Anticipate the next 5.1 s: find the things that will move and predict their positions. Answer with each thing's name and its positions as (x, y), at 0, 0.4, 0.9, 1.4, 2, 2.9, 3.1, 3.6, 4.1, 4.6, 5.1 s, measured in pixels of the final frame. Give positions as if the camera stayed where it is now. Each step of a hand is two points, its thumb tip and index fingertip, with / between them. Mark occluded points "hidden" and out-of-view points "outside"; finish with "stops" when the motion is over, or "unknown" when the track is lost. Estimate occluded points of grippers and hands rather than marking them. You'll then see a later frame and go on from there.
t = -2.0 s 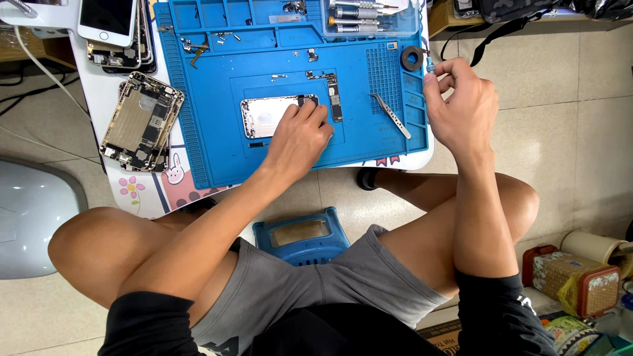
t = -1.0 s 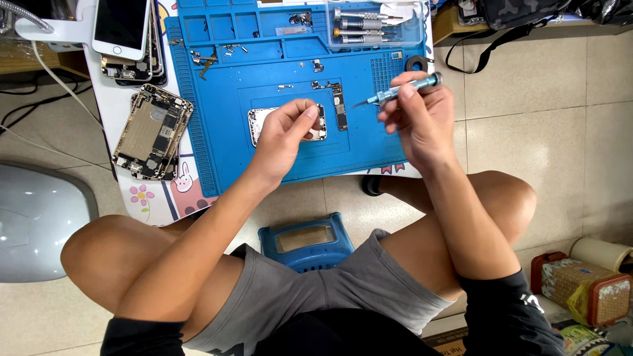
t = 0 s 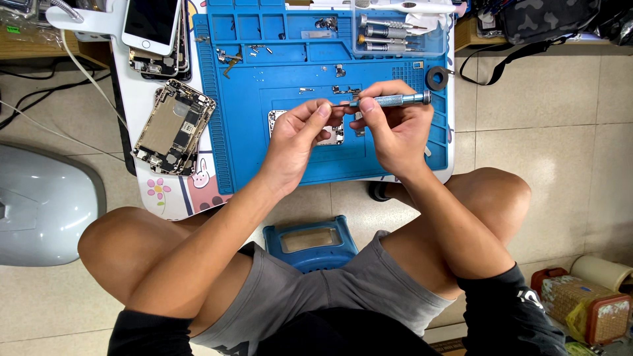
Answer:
light blue precision screwdriver: (386, 101) (385, 104) (380, 102) (365, 114) (361, 115) (361, 115) (361, 115) (359, 117) (351, 120) (342, 116) (338, 115)
left hand: (328, 107)/(337, 108) (320, 104)/(330, 102) (323, 145)/(328, 123) stops
right hand: (363, 99)/(361, 98) (364, 102)/(362, 101) (363, 102)/(360, 104) (350, 116)/(350, 119) (345, 117)/(344, 119) (345, 118)/(345, 119) (345, 118)/(345, 119) (342, 119)/(342, 120) (337, 119)/(336, 114) (340, 112)/(339, 110) (343, 113)/(347, 114)

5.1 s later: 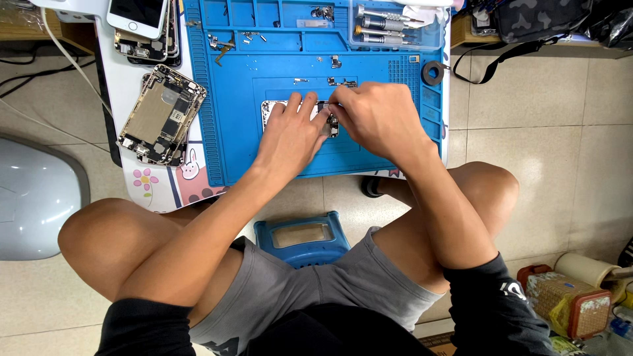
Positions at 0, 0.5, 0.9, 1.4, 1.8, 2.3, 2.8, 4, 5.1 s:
light blue precision screwdriver: (334, 105) hidden hidden hidden hidden hidden (334, 109) hidden (376, 99)
right hand: (339, 103)/(343, 104) (330, 106)/(335, 104) (336, 107)/(339, 111) (335, 113)/(334, 109) (338, 110)/(340, 115) (336, 117)/(335, 112) (341, 113)/(346, 113) (346, 112)/(345, 114) (362, 97)/(365, 91)

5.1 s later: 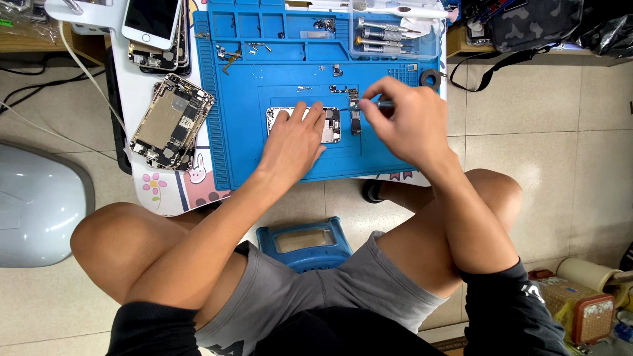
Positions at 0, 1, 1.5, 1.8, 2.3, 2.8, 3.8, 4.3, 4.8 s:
light blue precision screwdriver: (378, 105) (427, 102) (417, 110) (405, 113) (421, 98) (403, 114) (394, 113) (393, 105) (361, 110)
left hand: (320, 148)/(321, 118) (343, 133)/(338, 136) (348, 139)/(347, 137) (345, 139)/(349, 134) (341, 118)/(337, 123) (334, 113)/(346, 120) (332, 113)/(343, 114) (331, 114)/(335, 110) (315, 141)/(320, 120)
right hand: (365, 103)/(367, 98) (422, 97)/(423, 95) (411, 107)/(412, 105) (399, 112)/(401, 108) (420, 96)/(421, 88) (387, 113)/(383, 110) (368, 110)/(371, 108) (372, 101)/(373, 101) (343, 111)/(343, 110)

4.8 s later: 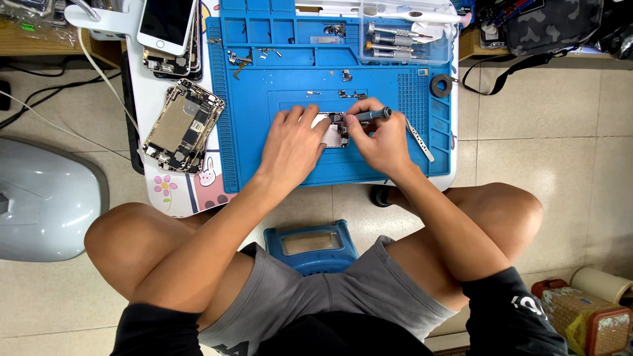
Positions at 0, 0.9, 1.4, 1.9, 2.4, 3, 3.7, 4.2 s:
light blue precision screwdriver: (368, 116) (359, 120) (357, 120) (354, 117) (344, 115) (333, 117) stops
left hand: (322, 145)/(327, 125) (323, 144)/(328, 122) (323, 144)/(328, 123) (322, 153)/(326, 136) (331, 158)/(327, 135) stops
right hand: (350, 116)/(350, 115) (344, 118)/(344, 119) (344, 119)/(343, 120) (341, 121)/(341, 118) (336, 117)/(331, 110) (334, 103)/(333, 102) (337, 104)/(342, 110) (335, 110)/(337, 109)

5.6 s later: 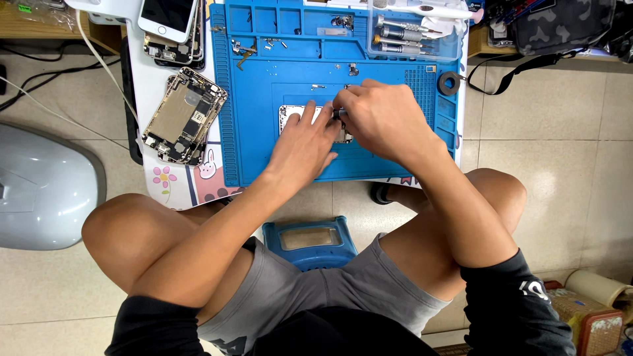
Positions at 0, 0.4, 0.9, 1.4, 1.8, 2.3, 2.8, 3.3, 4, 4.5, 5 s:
light blue precision screwdriver: (339, 113) (339, 113) hidden hidden hidden hidden (340, 112) (399, 102) (406, 126) (387, 138) (382, 133)
left hand: (332, 155)/(336, 125) (332, 155)/(336, 125) (333, 156)/(335, 125) (333, 157)/(335, 126) (334, 157)/(336, 124) (333, 158)/(334, 126) (332, 159)/(337, 125) (332, 158)/(336, 125) (333, 152)/(336, 118) (333, 152)/(336, 119) (344, 144)/(346, 126)
right hand: (347, 115)/(344, 109) (352, 117)/(352, 110) (348, 107)/(348, 105) (353, 113)/(355, 114) (355, 115)/(355, 115) (353, 115)/(349, 111) (351, 114)/(352, 112) (384, 99)/(390, 91) (397, 131)/(407, 142) (386, 143)/(387, 136) (382, 142)/(388, 137)

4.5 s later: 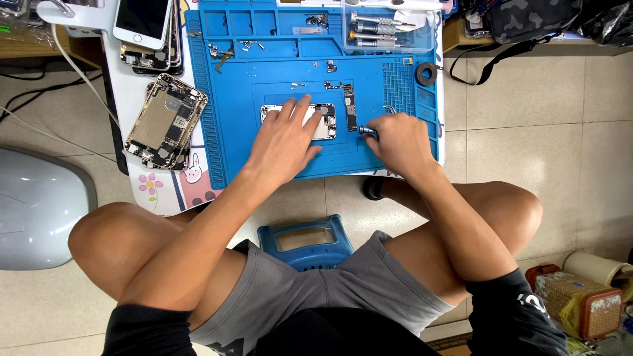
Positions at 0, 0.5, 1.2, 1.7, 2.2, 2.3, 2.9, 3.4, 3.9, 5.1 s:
light blue precision screwdriver: (370, 132) (365, 127) (362, 129) (377, 125) (363, 131) (359, 133) (369, 131) (379, 125) (403, 103) (413, 114)
left hand: (317, 148)/(317, 116) (327, 139)/(328, 121) (320, 127)/(320, 109) (320, 128)/(320, 111) (320, 127)/(320, 110) (321, 127)/(321, 109) (324, 129)/(325, 113) (320, 130)/(323, 114) (318, 130)/(320, 115) (311, 140)/(316, 102)
right hand: (369, 136)/(370, 130) (366, 135)/(371, 130) (366, 136)/(371, 130) (377, 134)/(376, 123) (370, 139)/(373, 133) (368, 139)/(372, 134) (370, 134)/(376, 129) (379, 129)/(380, 123) (392, 103)/(395, 118) (394, 125)/(412, 110)

